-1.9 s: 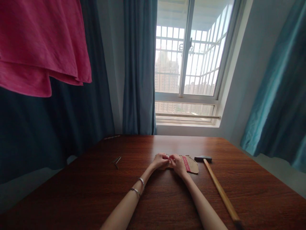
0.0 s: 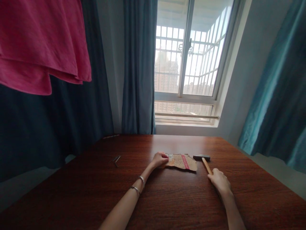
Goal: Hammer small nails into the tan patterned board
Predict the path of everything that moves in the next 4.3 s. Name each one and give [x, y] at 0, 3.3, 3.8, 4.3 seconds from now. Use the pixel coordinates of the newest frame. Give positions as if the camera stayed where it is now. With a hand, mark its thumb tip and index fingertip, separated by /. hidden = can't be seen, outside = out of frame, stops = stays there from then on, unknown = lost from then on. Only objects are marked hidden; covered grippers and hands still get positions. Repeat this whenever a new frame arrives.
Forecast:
wooden-handled hammer: [216, 183] [186, 167] [185, 167] [188, 165]
right hand: [210, 174]/[211, 176] [179, 157]/[177, 156] [178, 158]/[176, 157] [182, 157]/[181, 156]

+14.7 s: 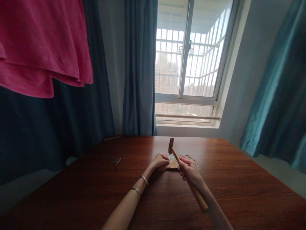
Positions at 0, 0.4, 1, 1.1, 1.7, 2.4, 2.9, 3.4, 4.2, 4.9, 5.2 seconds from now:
wooden-handled hammer: [185, 173] [185, 174] [186, 175] [188, 175] [209, 178] [214, 182] stops
left hand: [169, 163]/[168, 164] [169, 163]/[168, 164] [169, 163]/[169, 163] [169, 164]/[169, 163] [161, 157]/[165, 152] [165, 162]/[167, 157] [166, 163]/[168, 158] [166, 168]/[167, 157] unknown
right hand: [178, 161]/[176, 158] [178, 162]/[176, 159] [180, 163]/[178, 159] [182, 163]/[180, 159] [203, 170]/[202, 164] [210, 175]/[208, 170] [209, 176]/[207, 174] [209, 176]/[208, 175] [195, 168]/[193, 165] [180, 173]/[178, 174] [179, 174]/[177, 175]

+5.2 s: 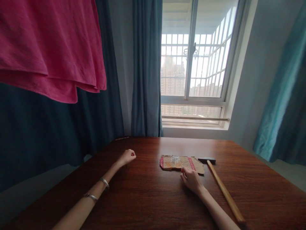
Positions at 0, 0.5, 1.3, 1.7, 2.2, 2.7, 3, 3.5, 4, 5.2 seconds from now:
small metal nail: hidden hidden [150, 163] [172, 173] [175, 173] [177, 157] stops
right hand: [185, 173]/[183, 175] [184, 174]/[183, 175] [181, 172]/[178, 171] [175, 172]/[174, 174] [175, 172]/[174, 171] [178, 155]/[176, 156] [177, 157]/[175, 158] [177, 158]/[175, 159] stops

